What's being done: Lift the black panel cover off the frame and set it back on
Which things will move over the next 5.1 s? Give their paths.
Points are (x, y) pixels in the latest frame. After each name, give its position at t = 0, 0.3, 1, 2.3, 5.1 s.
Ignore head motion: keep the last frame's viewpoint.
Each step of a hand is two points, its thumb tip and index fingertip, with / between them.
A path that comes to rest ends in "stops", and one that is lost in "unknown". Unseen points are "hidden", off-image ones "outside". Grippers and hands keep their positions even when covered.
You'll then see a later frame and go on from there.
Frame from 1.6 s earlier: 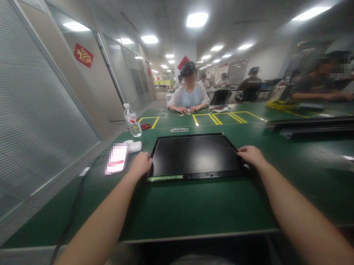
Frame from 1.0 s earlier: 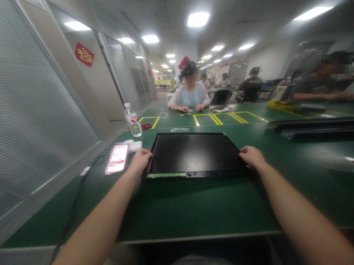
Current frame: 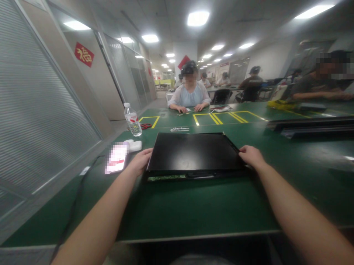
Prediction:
thin black panel cover: (194, 151) (194, 151) (194, 150) (196, 138) hidden
left hand: (160, 153)/(158, 150) (155, 157)/(158, 151) (161, 152)/(159, 146) (150, 145)/(149, 141) (158, 156)/(158, 154)
right hand: (241, 155)/(238, 153) (241, 155)/(238, 154) (241, 155)/(239, 153) (245, 135)/(237, 136) unknown

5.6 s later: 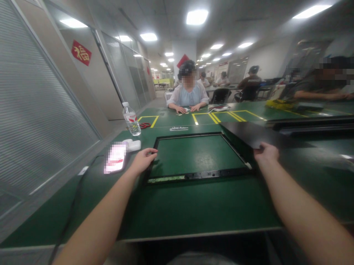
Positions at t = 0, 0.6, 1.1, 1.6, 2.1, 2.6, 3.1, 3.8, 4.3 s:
thin black panel cover: hidden (221, 132) (195, 139) (193, 144) (190, 146) (192, 148) stops
left hand: (158, 155)/(158, 153) (156, 155)/(156, 151) (147, 146)/(149, 144) (151, 151)/(149, 147) (151, 152)/(150, 146) (159, 154)/(157, 145) (161, 155)/(159, 147) stops

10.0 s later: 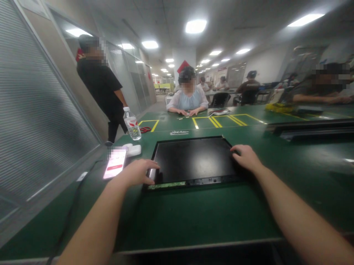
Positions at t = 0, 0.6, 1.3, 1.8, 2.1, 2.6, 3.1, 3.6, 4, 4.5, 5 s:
left hand: (151, 183)/(159, 170) (151, 183)/(161, 171) (152, 181)/(160, 171) (155, 163)/(150, 159) (156, 163)/(148, 167) (152, 163)/(150, 169) (153, 156)/(148, 158) (155, 153)/(151, 154) (156, 155)/(150, 149) (161, 156)/(158, 151) (158, 156)/(157, 152)
right hand: (235, 154)/(231, 151) (238, 155)/(234, 154) (238, 155)/(235, 155) (238, 154)/(235, 154) (240, 155)/(238, 154) (239, 157)/(238, 153) (239, 157)/(239, 154) (239, 157)/(239, 154) (239, 157)/(239, 154) (239, 157)/(234, 154) (238, 158)/(234, 155)

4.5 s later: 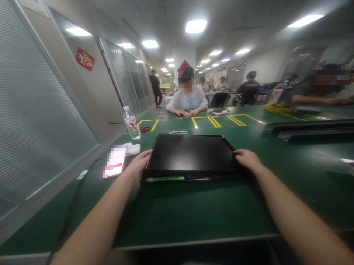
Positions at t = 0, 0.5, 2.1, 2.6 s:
thin black panel cover: (192, 152) (192, 152) (202, 144) (239, 135)
left hand: (160, 155)/(157, 151) (158, 155)/(157, 151) (154, 149)/(155, 148) (153, 163)/(153, 160)

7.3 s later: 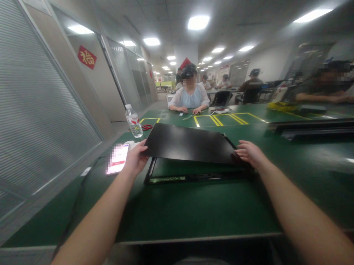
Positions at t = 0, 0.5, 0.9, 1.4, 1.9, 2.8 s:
thin black panel cover: (190, 144) (193, 146) (195, 148) (196, 150) stops
left hand: (148, 149)/(150, 139) (153, 154)/(152, 145) (157, 156)/(155, 148) (157, 158)/(157, 150) (163, 155)/(160, 151) (162, 158)/(158, 150)
right hand: (238, 148)/(238, 142) (242, 146)/(239, 143) (245, 144)/(241, 143) (242, 144)/(240, 145) (240, 146)/(238, 147) (240, 151)/(238, 150)

